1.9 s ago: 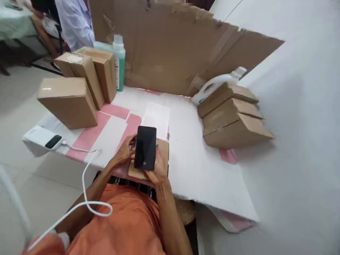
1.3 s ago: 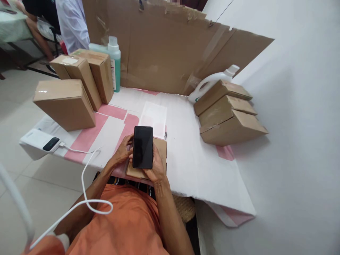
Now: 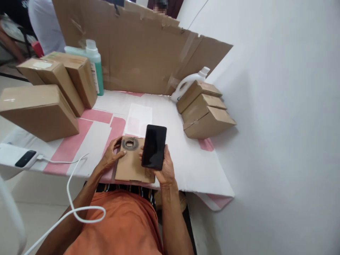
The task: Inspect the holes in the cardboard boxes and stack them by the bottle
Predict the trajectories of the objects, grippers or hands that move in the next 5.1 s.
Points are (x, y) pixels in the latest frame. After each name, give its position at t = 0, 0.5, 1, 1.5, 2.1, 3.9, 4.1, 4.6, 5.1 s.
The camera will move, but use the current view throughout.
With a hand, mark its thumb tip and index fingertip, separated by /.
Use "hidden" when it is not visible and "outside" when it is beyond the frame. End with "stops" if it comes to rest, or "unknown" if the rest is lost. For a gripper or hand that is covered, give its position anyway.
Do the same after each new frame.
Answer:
black smartphone: (154, 147) (162, 155) stops
flat cardboard box with a round hole: (135, 160) (136, 160) (137, 161) (132, 156) (187, 135) (214, 136) stops
wide cardboard box with a torn corner hole: (40, 113) (40, 113) (40, 113) (40, 113) (40, 113) (45, 116) (66, 113) (130, 129) (120, 133)
left hand: (126, 151)/(122, 137) (127, 151)/(123, 137) (117, 169)/(117, 154) (105, 167)/(107, 147) (169, 151)/(161, 130) (8, 122)/(11, 117) (38, 121)/(40, 119) (115, 137)/(116, 126) unknown
right hand: (164, 143)/(147, 145) (169, 150)/(168, 160) (161, 170)/(160, 163) (152, 162)/(156, 145) (183, 147)/(188, 141) (84, 134)/(89, 122) (81, 118)/(84, 115) (149, 130)/(143, 139) (127, 159)/(133, 141)

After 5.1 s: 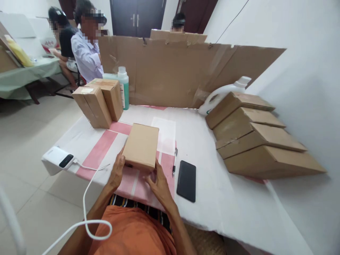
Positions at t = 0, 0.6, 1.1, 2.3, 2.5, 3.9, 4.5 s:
wide cardboard box with a torn corner hole: (141, 147) (145, 160) (153, 161) (152, 222) (154, 224) (150, 200) (149, 202)
ballpoint pen: (175, 161) (175, 161) (175, 161) (175, 161) (175, 161) hidden (160, 198)
right hand: (146, 175)/(154, 156) (165, 179)/(159, 181) (178, 155)/(175, 146) (149, 186)/(158, 177) (148, 190)/(156, 186) unknown

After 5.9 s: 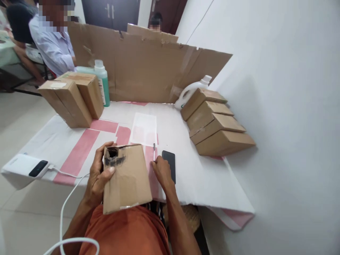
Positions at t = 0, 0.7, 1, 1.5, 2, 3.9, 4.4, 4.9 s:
black smartphone: (169, 165) (170, 168) (214, 192) (122, 211) (128, 205) (167, 165) stops
wide cardboard box with a torn corner hole: (126, 178) (132, 190) (136, 190) (111, 190) hidden (129, 163) (137, 157) (135, 135)
left hand: (114, 167)/(112, 144) (121, 178)/(117, 150) (126, 178)/(124, 149) (117, 174)/(118, 155) unknown
right hand: (154, 162)/(155, 163) (163, 168)/(165, 169) (192, 192)/(182, 181) (157, 190)/(127, 189) (151, 191)/(129, 185) (133, 183)/(133, 172) (160, 169)/(157, 153) (146, 148)/(151, 138)

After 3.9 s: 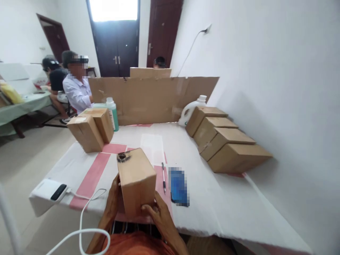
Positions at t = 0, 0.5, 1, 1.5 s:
wide cardboard box with a torn corner hole: (137, 181) (144, 175) (142, 153) (155, 140)
left hand: (116, 178)/(124, 172) (124, 189)/(123, 172) (124, 170)/(122, 160) (157, 177)/(145, 156)
right hand: (143, 203)/(142, 192) (166, 186)/(164, 170) (152, 165)/(156, 156) (167, 159)/(172, 151)

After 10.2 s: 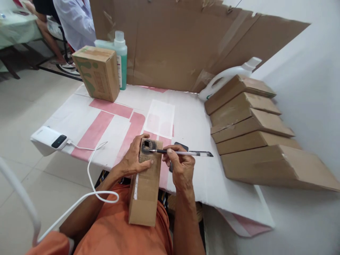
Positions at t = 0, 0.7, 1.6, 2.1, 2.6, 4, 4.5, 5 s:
black smartphone: (178, 154) (178, 154) (185, 159) (163, 161) (168, 161) (180, 156) stops
narrow cardboard box with a white label: (145, 182) (147, 181) (147, 181) (146, 185) (146, 188) (151, 161) (144, 121) (299, 242)
ballpoint pen: (182, 152) (166, 136) (167, 143) stops
right hand: (168, 148)/(164, 151) (161, 142)/(164, 140) (183, 157)/(181, 154) (163, 162)/(157, 151) (188, 157)/(159, 156) (152, 191)/(158, 163) (140, 146)/(147, 136) (228, 209)/(235, 208)

